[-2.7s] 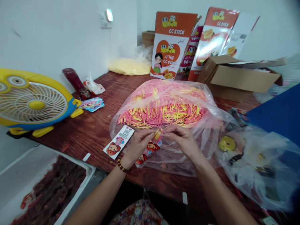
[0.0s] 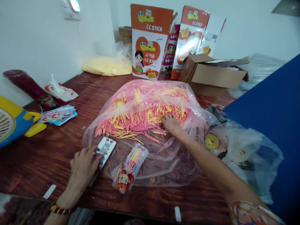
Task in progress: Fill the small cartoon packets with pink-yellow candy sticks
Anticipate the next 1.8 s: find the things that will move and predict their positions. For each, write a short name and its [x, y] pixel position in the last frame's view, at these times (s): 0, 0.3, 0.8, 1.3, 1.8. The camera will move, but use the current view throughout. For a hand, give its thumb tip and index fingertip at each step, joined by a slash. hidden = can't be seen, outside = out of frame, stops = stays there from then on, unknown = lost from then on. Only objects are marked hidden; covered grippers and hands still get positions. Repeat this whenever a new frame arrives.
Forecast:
left hand: [100, 153]/[96, 147] [102, 151]/[98, 146] [101, 150]/[99, 145] [97, 148]/[97, 147] [96, 148]/[97, 145]
right hand: [164, 122]/[164, 121] [163, 122]/[163, 123] [158, 120]/[162, 122] [161, 128]/[162, 129] [160, 134]/[158, 133]

